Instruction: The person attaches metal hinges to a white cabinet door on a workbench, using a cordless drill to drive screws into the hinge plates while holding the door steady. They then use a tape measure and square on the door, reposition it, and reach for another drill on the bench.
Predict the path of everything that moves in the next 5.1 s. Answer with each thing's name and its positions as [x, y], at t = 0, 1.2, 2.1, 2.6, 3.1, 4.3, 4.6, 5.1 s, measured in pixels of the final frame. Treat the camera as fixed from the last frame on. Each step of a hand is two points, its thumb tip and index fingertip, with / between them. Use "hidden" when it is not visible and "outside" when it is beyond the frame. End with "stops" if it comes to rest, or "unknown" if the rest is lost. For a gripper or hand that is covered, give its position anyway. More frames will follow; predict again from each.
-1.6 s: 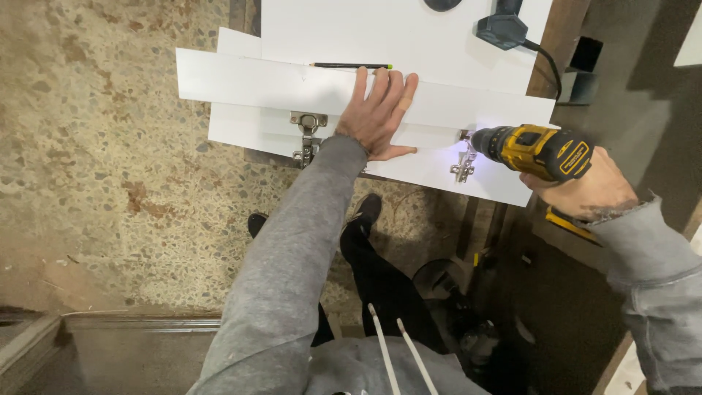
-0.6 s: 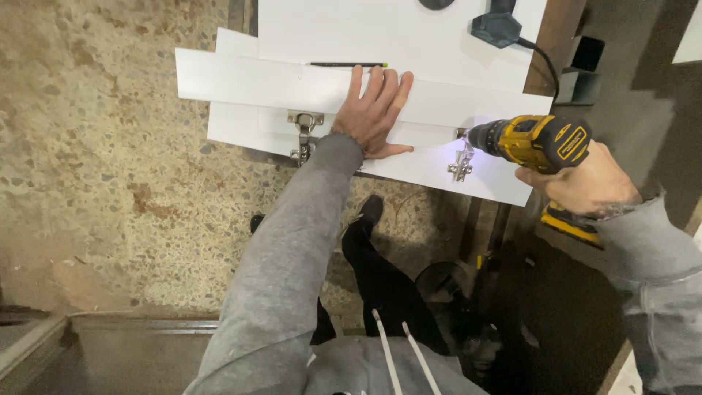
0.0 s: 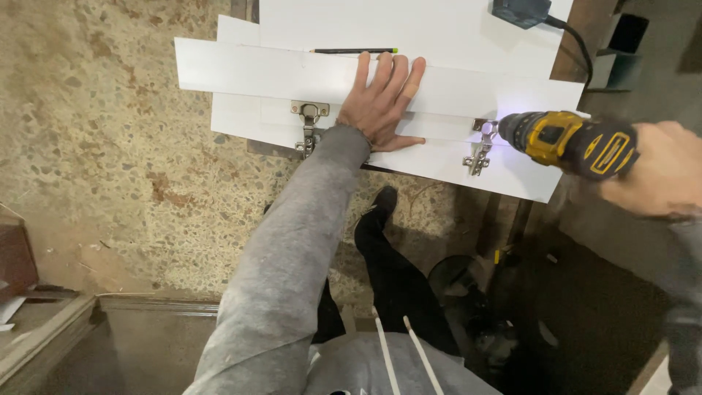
yellow and black cordless drill: [570, 143] [597, 150] [593, 142] [593, 143] [604, 143] [393, 88] [390, 81] [403, 84]
left hand: [420, 144]/[415, 60] [420, 143]/[415, 60] [419, 140]/[414, 57] [420, 139]/[414, 56] [424, 135]/[415, 49] [427, 66]/[442, 85] [410, 112]/[432, 92] [398, 73]/[432, 64]
right hand: [589, 183]/[593, 148] [573, 181]/[587, 150] [587, 175]/[591, 152] [591, 179]/[595, 153] [613, 190]/[605, 172] [395, 132]/[391, 88] [391, 124]/[393, 90] [411, 114]/[417, 90]

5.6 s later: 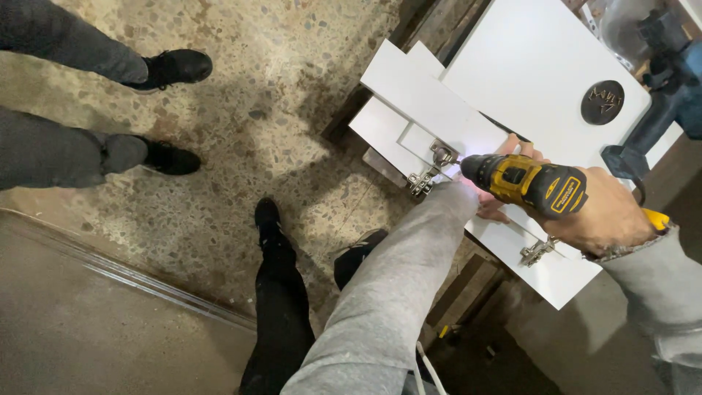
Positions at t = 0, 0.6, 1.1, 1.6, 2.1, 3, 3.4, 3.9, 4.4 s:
yellow and black cordless drill: [529, 183] [546, 174] [514, 148] [512, 151] [503, 160] [506, 156] [506, 152] [515, 149] [528, 137]
left hand: [499, 138]/[532, 151] [497, 206]/[510, 175] [506, 217]/[515, 185] [506, 214]/[518, 182] [515, 218]/[528, 184] [511, 216]/[516, 185] [518, 217]/[535, 181] [520, 215]/[532, 179] [526, 216]/[538, 178]
right hand: [529, 210]/[539, 195] [541, 209]/[541, 184] [495, 188]/[505, 160] [494, 189]/[504, 158] [512, 186]/[522, 165] [513, 182]/[519, 158] [519, 183]/[522, 158] [523, 183]/[525, 153] [543, 180]/[541, 159]

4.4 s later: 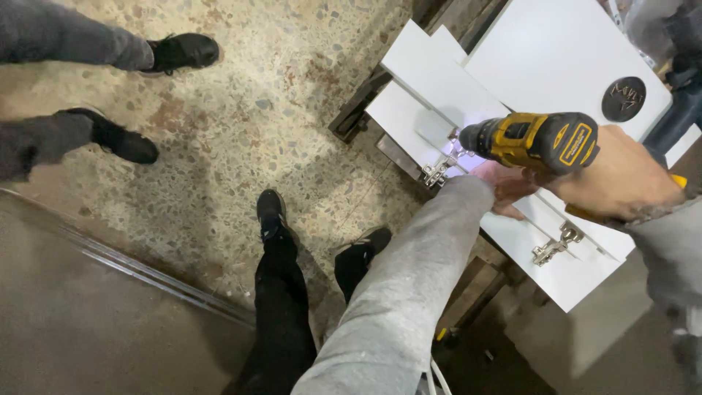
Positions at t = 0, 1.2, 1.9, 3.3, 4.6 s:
yellow and black cordless drill: [533, 140] [633, 86] [643, 86] [628, 23] [628, 23]
long narrow white board: [488, 112] [488, 112] [488, 112] [572, 275] [544, 236]
left hand: [522, 220]/[535, 184] [442, 194]/[423, 170] [437, 182]/[430, 171] [411, 180]/[455, 128] [168, 340]/[147, 307]
right hand: [544, 185]/[543, 165] [575, 70]/[591, 60] [581, 72]/[587, 66] [588, 347]/[647, 342] [421, 339]/[450, 339]

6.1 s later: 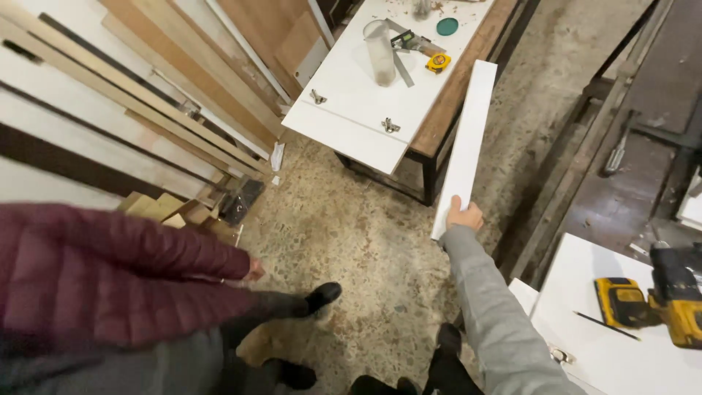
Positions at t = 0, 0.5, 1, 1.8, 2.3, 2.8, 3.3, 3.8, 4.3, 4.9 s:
long narrow white board: [466, 145] [445, 103] [439, 120] stops
yellow tape measure: [438, 63] [438, 63] [438, 63] [438, 63] [438, 63] [438, 63] [438, 63] [438, 63] [391, 78] [368, 106]
combination square with black head: [401, 46] [401, 46] [401, 46] [401, 46] [401, 46] [401, 46] [401, 46] [401, 46] [401, 46] [306, 61]
putty knife with wooden handle: [426, 47] [426, 47] [426, 47] [426, 47] [426, 47] [426, 47] [426, 47] [426, 47] [426, 47] [327, 57]
right hand: [454, 197]/[462, 207] [426, 160]/[437, 153] [422, 306]/[422, 300] [495, 366]/[494, 360] [487, 369]/[487, 356] [495, 376]/[495, 365] [468, 326]/[471, 318] [438, 238]/[442, 231] [397, 85]/[400, 79] [346, 88]/[352, 79]

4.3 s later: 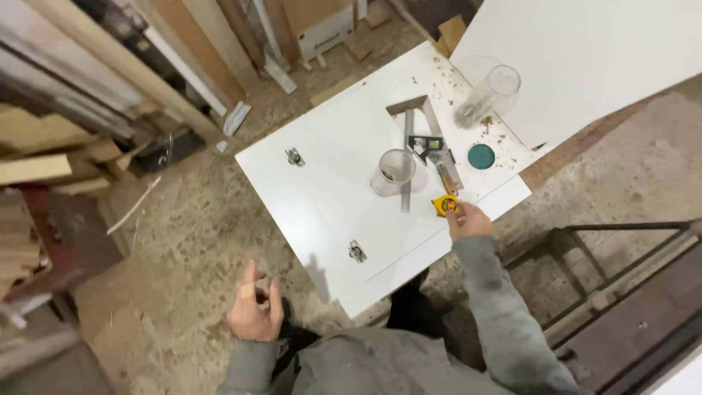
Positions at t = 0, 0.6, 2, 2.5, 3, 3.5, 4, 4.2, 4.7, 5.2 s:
yellow tape measure: [446, 205] [405, 194] [399, 219] [450, 162] [468, 145] stops
combination square with black head: [420, 148] [378, 127] [352, 85] stops
putty knife with wooden handle: [443, 171] [405, 140] [378, 123] stops
clear plastic jar of screws: [393, 172] [393, 172] [333, 197] [329, 197] [325, 188] [343, 181] [378, 103] [348, 99] [395, 101] [395, 101]
left hand: [276, 284]/[254, 265] [315, 278]/[292, 260] [358, 199]/[313, 158] [349, 198]/[307, 168] [346, 198]/[303, 169] [366, 199]/[321, 167] [398, 120]/[357, 69] [372, 104]/[327, 58] [334, 134]/[270, 114] [405, 303]/[374, 290]
right hand: [446, 211]/[455, 204] [401, 155]/[414, 146] [398, 239]/[398, 201] [442, 178]/[457, 147] [387, 225]/[381, 211] [522, 202]/[523, 190] [530, 222]/[529, 210] [544, 239]/[542, 222] [538, 223]/[535, 207] [532, 223]/[535, 215]

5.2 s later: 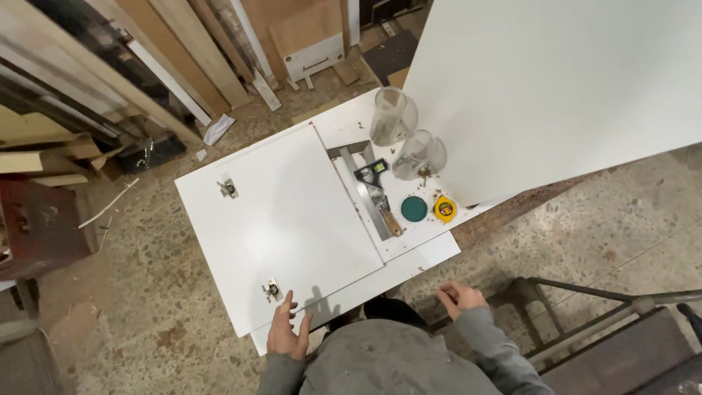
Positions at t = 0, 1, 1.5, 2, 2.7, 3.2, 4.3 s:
combination square with black head: [366, 174] [366, 174] [366, 174] [366, 174] [390, 180] [298, 195] [298, 195]
putty knife with wooden handle: [386, 213] [386, 213] [386, 213] [375, 201] [393, 222] [311, 242] [311, 242]
metal try square: [365, 147] [365, 147] [365, 147] [365, 147] [365, 147] [365, 147] [389, 170]
left hand: [309, 313]/[289, 289] [257, 284]/[233, 266] [261, 283]/[231, 262] [241, 331]/[210, 308] [233, 304]/[212, 275] [235, 307]/[222, 277] [244, 312]/[232, 282]
right hand: [440, 295]/[444, 291] [429, 319]/[433, 313] [421, 312]/[426, 308] [362, 226]/[386, 219] [376, 242]/[391, 237] [331, 237]/[348, 236] [343, 200]/[356, 193]

